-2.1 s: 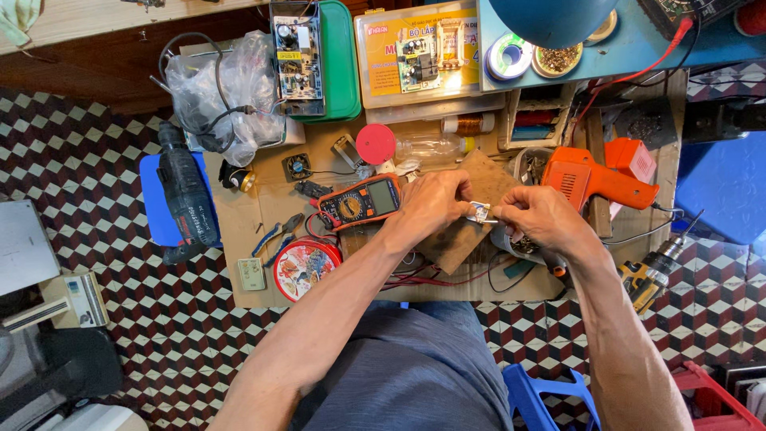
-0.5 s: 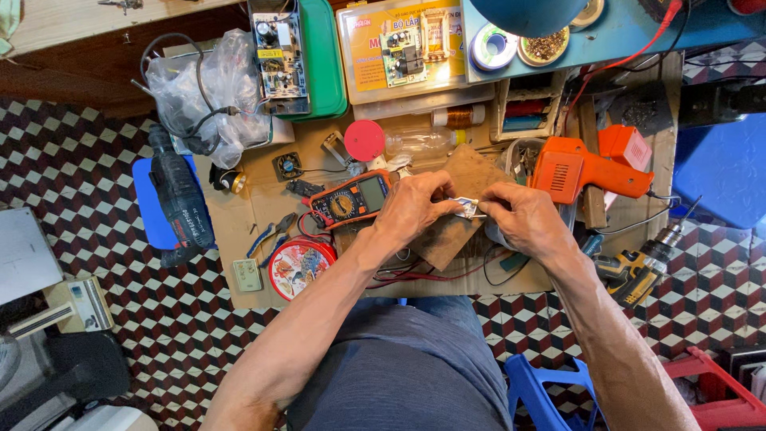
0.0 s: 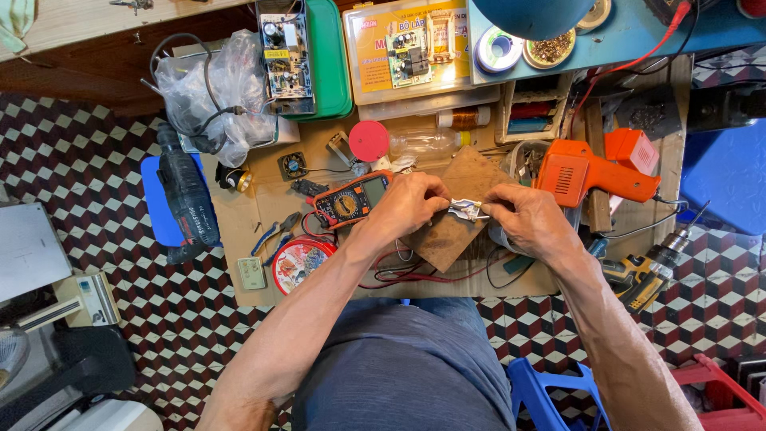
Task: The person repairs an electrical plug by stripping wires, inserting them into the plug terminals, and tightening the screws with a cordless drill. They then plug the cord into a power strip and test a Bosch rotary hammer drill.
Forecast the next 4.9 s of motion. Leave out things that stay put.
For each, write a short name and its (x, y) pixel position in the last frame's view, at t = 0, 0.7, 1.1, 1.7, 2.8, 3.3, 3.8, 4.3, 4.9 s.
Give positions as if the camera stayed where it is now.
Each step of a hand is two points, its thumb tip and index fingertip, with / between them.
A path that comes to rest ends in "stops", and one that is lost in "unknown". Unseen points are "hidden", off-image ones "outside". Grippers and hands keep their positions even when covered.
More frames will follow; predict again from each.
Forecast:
left hand: (446, 201)/(447, 198) (447, 204)/(446, 199) (446, 202)/(447, 201) (453, 201)/(447, 194) (347, 260)/(344, 253) (362, 248)/(359, 239) (335, 185)/(334, 182) (380, 163)/(366, 164) (338, 174)/(330, 176)
right hand: (487, 207)/(486, 203) (489, 207)/(487, 202) (495, 214)/(499, 199) (465, 230)/(458, 208) (463, 234)/(457, 216) stops

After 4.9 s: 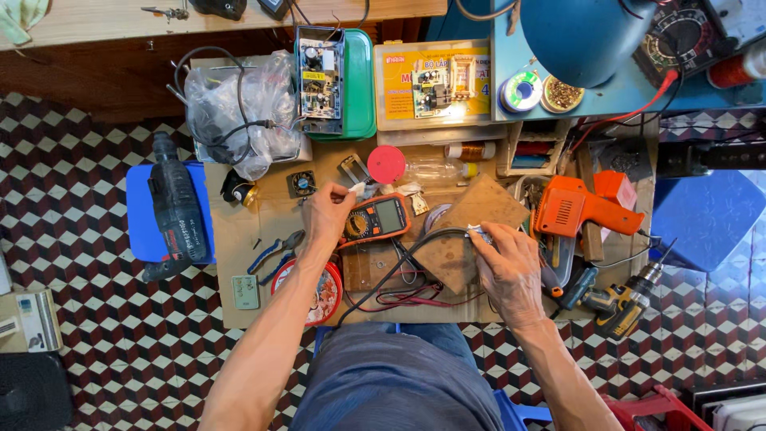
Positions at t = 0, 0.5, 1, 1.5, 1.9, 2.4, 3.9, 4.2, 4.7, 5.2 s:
white plug cover: (357, 189) (433, 223) (457, 251) (455, 253) (455, 253) (455, 253) (455, 253) (455, 253) hidden hidden
left hand: (354, 194)/(345, 196) (420, 235)/(415, 223) (452, 255)/(448, 245) (464, 228)/(465, 219) (467, 229)/(463, 219) (463, 227)/(462, 221) (479, 229)/(468, 224) (480, 228)/(479, 220) (481, 231)/(480, 226) (480, 234)/(479, 226)
right hand: (479, 255)/(473, 232) (481, 255)/(475, 231) (486, 254)/(475, 229) (487, 255)/(477, 229) (502, 247)/(495, 223) (491, 249)/(497, 238) (487, 265)/(489, 238) (504, 249)/(508, 232) (501, 246)/(509, 233) (496, 250)/(494, 246)

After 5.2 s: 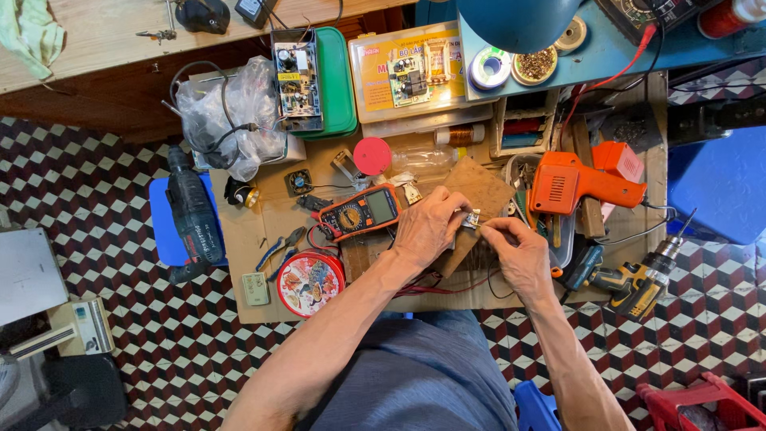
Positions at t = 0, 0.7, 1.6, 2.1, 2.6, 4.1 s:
right hand: (485, 231)/(485, 228) (481, 229)/(480, 231) (480, 227)/(483, 230) (481, 227)/(486, 231) (487, 216)/(493, 216) (483, 213)/(494, 221)

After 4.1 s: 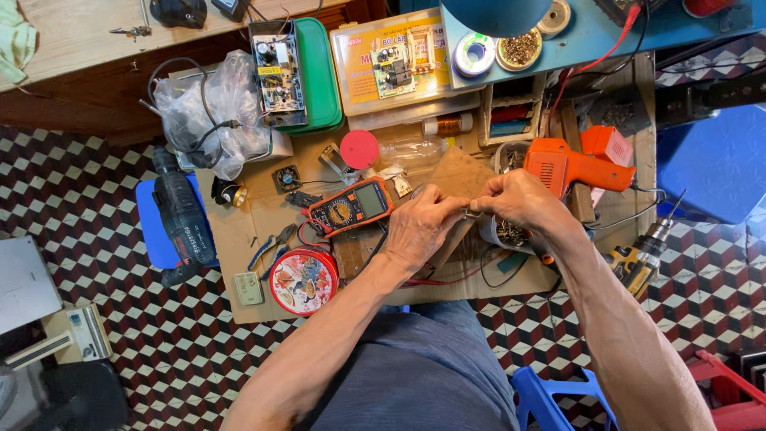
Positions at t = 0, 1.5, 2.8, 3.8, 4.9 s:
white electrical plug body on black cord: (468, 211) (465, 221) (467, 210) (454, 208) (446, 207)
white plug cover: hidden (444, 243) (479, 217) (455, 206) (452, 208)
left hand: (460, 215)/(463, 202) (468, 226)/(469, 212) (457, 214)/(460, 199) (446, 214)/(456, 180) (430, 205)/(433, 197)
right hand: (475, 204)/(487, 212) (427, 287)/(430, 276) (477, 232)/(488, 210) (463, 220)/(467, 196) (459, 218)/(460, 203)

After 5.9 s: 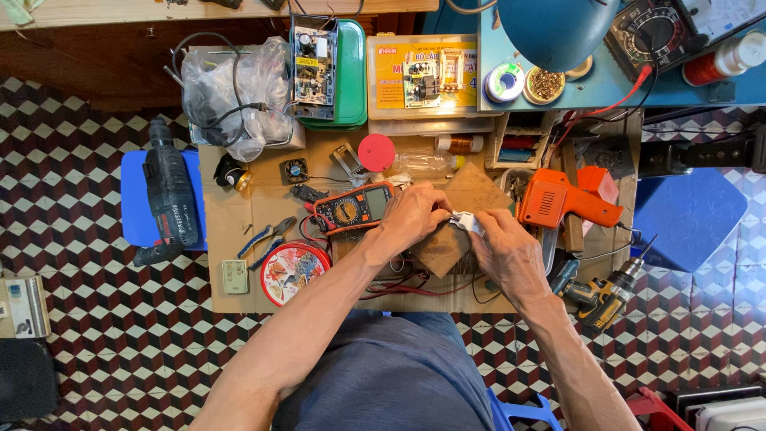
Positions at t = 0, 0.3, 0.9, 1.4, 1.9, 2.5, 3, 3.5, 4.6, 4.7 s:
white electrical plug body on black cord: (460, 219) (458, 220) (458, 220) (462, 220) (468, 221) (474, 219) (473, 219) (468, 220) (470, 234) (473, 235)
left hand: (447, 215)/(446, 211) (448, 215)/(447, 210) (448, 214)/(447, 210) (456, 225)/(459, 209) (461, 225)/(452, 217) (462, 225)/(462, 213) (460, 223)/(457, 215) (463, 230)/(463, 213) (467, 242)/(472, 225) (470, 243)/(473, 228)
right hand: (474, 233)/(479, 213) (468, 235)/(473, 213) (466, 231)/(469, 213) (468, 231)/(473, 209) (488, 231)/(499, 213) (495, 220)/(493, 213) (504, 222)/(505, 215) (474, 221)/(486, 231) (482, 241)/(490, 228) (484, 244)/(491, 226)

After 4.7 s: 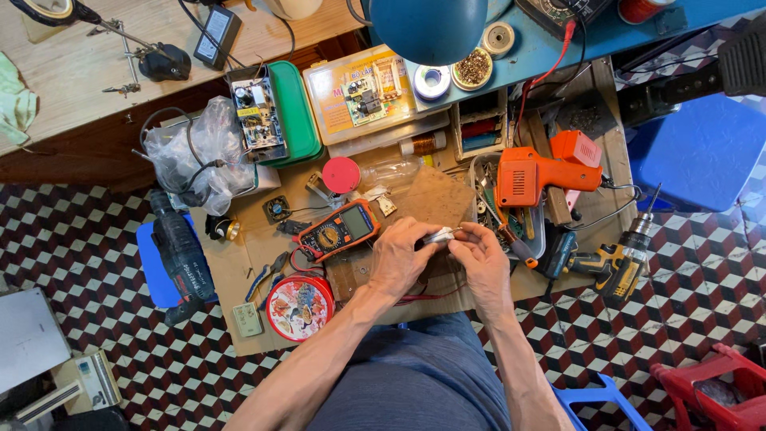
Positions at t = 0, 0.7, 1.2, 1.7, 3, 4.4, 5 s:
white electrical plug body on black cord: (440, 237) (418, 260) (415, 260) (423, 281) (436, 277) (410, 291) (395, 323)
white plug cover: (440, 235) (419, 257) (416, 258) (423, 279) (437, 276) (411, 291) (396, 321)
left hand: (438, 246)/(437, 230) (412, 271)/(411, 254) (417, 273)/(417, 260) (419, 292)/(418, 274) (411, 284)/(417, 284) (385, 301)/(385, 276) (385, 342)/(380, 310)
right hand: (453, 243)/(460, 223) (418, 269)/(424, 251) (437, 257)/(429, 249) (437, 285)/(434, 262) (445, 273)/(440, 262) (427, 288)/(417, 285) (405, 330)/(397, 308)

